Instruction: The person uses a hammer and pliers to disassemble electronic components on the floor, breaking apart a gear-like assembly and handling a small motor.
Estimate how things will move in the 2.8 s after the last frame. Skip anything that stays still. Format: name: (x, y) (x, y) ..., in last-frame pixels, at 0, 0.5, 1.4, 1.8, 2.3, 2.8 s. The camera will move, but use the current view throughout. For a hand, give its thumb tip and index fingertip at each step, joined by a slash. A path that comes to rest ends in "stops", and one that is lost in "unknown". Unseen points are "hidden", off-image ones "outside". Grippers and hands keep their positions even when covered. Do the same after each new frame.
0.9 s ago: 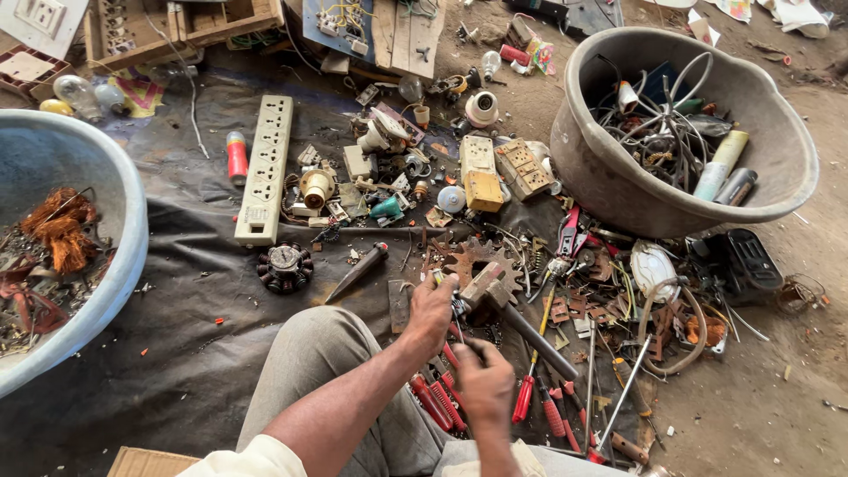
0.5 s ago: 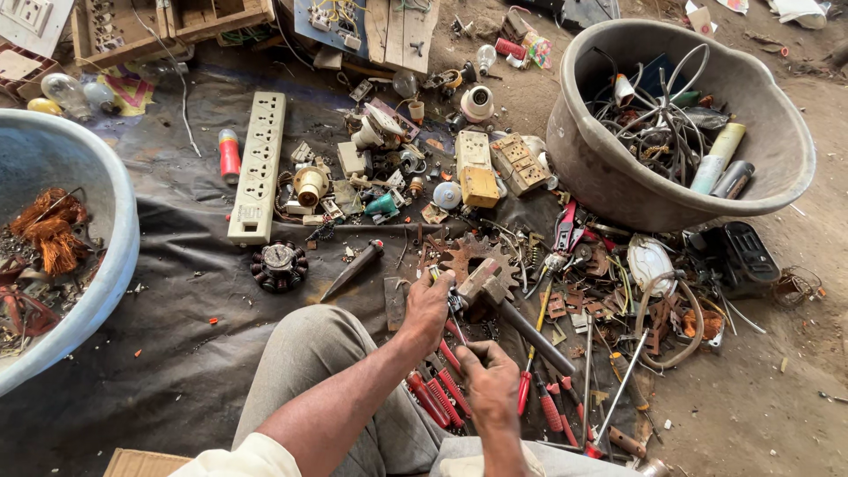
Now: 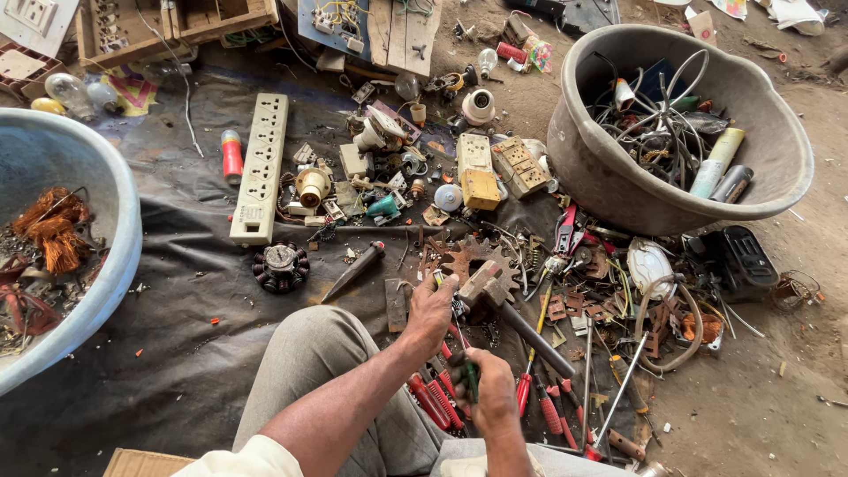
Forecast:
dark green-handled screwdriver: (468, 360) (470, 349) (471, 352) (468, 347) (468, 349) (466, 336)
left hand: (454, 276)/(457, 283) (453, 276)/(455, 287) (449, 274)/(453, 282) (447, 270)/(451, 278) (449, 274)/(451, 282) (467, 287)/(465, 302)
right hand: (471, 349)/(461, 358) (467, 348)/(470, 348) (456, 357)/(476, 353) (464, 349)/(465, 349) (456, 353)/(468, 345) (470, 332)/(460, 338)

